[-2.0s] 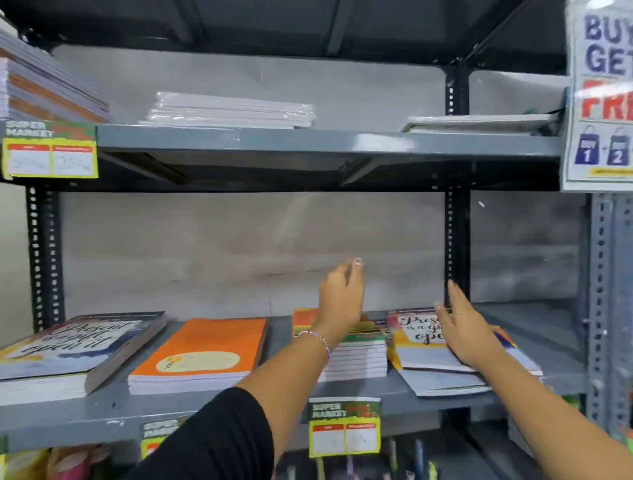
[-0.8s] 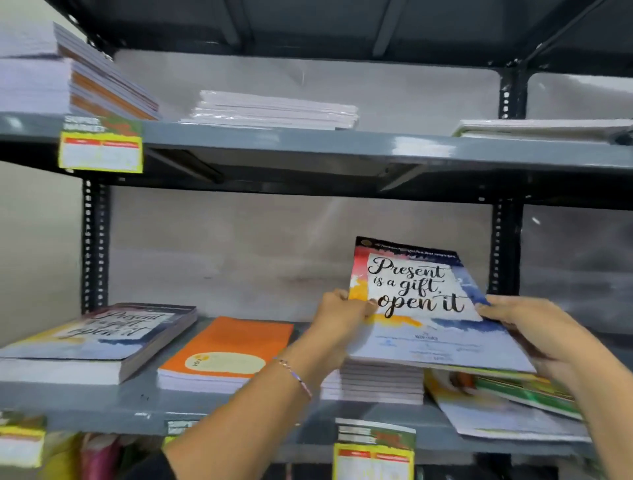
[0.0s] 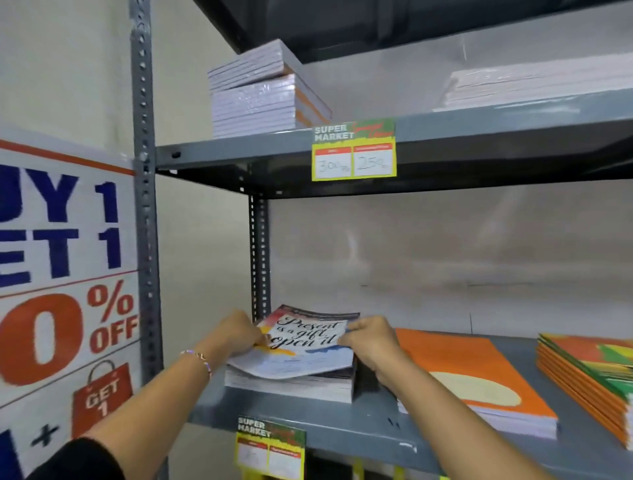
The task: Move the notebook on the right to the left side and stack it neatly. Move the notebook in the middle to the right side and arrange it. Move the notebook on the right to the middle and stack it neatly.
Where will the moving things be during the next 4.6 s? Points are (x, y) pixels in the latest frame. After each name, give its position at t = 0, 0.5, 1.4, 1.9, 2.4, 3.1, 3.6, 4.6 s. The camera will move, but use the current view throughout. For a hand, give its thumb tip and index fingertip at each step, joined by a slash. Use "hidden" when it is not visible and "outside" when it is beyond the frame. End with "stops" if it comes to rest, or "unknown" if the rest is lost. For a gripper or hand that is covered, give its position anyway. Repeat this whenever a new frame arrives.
"Present is a gift" notebook: (300, 341) (297, 342) outside stops
orange notebook with cream oval label: outside outside outside outside outside outside outside (466, 314)
left hand: (271, 340)/(255, 345) (268, 333)/(254, 338) outside outside outside outside outside (454, 329)/(457, 336)
right hand: (337, 342)/(344, 336) (337, 344)/(326, 348) outside outside outside outside outside (613, 367)/(563, 347)

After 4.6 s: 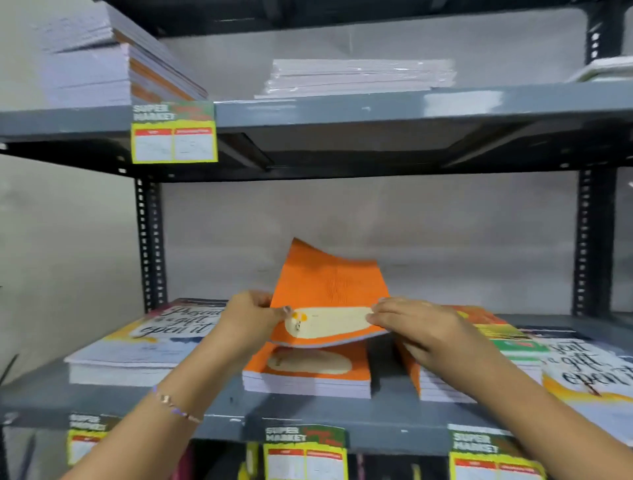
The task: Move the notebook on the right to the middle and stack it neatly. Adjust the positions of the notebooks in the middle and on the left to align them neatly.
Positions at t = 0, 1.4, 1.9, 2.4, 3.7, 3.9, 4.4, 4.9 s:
small green and orange sailboat notebook: (490, 329) (490, 329) (490, 329) (490, 329) (490, 329) (470, 328) (449, 327) (438, 327)
orange notebook with cream oval label: (328, 295) (318, 340) stops
"Present is a gift" notebook: (589, 374) (630, 379) (462, 319) (310, 265) (175, 323) stops
left hand: (292, 309)/(295, 315) outside unknown
right hand: (407, 334)/(371, 320) outside unknown

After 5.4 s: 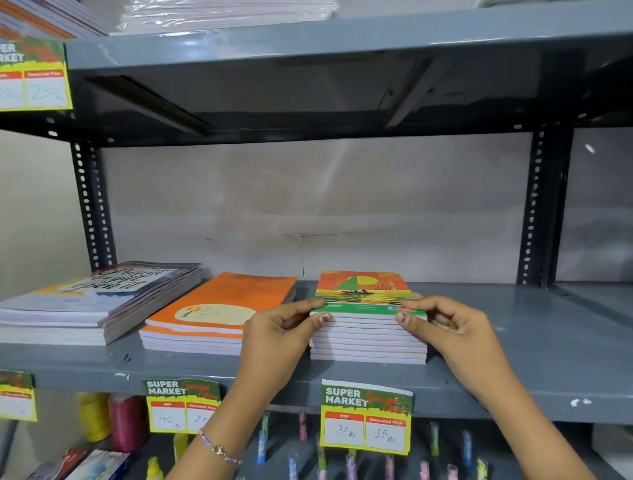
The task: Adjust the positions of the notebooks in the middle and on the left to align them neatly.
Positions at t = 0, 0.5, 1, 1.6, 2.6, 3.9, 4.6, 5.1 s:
small green and orange sailboat notebook: (364, 293) (387, 281) stops
orange notebook with cream oval label: (228, 302) (228, 302) (220, 302) (212, 303) (185, 306) stops
left hand: (324, 319)/(323, 301) (179, 304)/(176, 280) (158, 336)/(161, 315) (157, 334)/(160, 311) outside outside outside outside
right hand: (403, 322)/(402, 310) (298, 319)/(295, 308) (225, 341)/(229, 322) (216, 339)/(228, 322) (68, 326)/(79, 308) (67, 319)/(97, 298) (63, 322)/(88, 287) (64, 328)/(76, 292)

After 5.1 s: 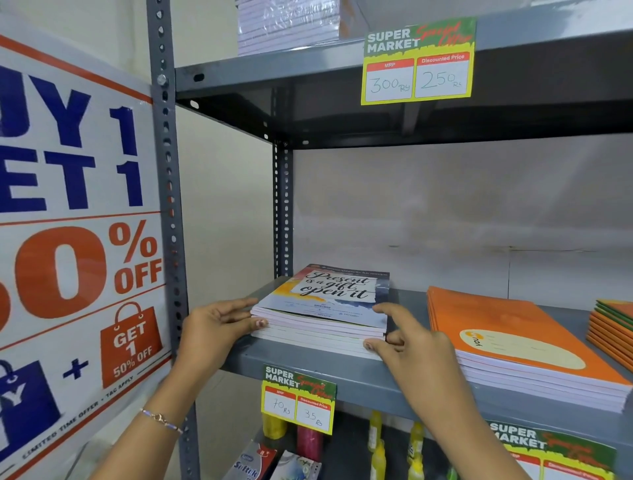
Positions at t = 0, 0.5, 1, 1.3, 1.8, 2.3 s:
right hand: (365, 340)/(372, 301) (370, 335)/(371, 322) (372, 328)/(375, 308) (362, 341)/(376, 311) (367, 342)/(375, 315) (371, 330)/(372, 330)

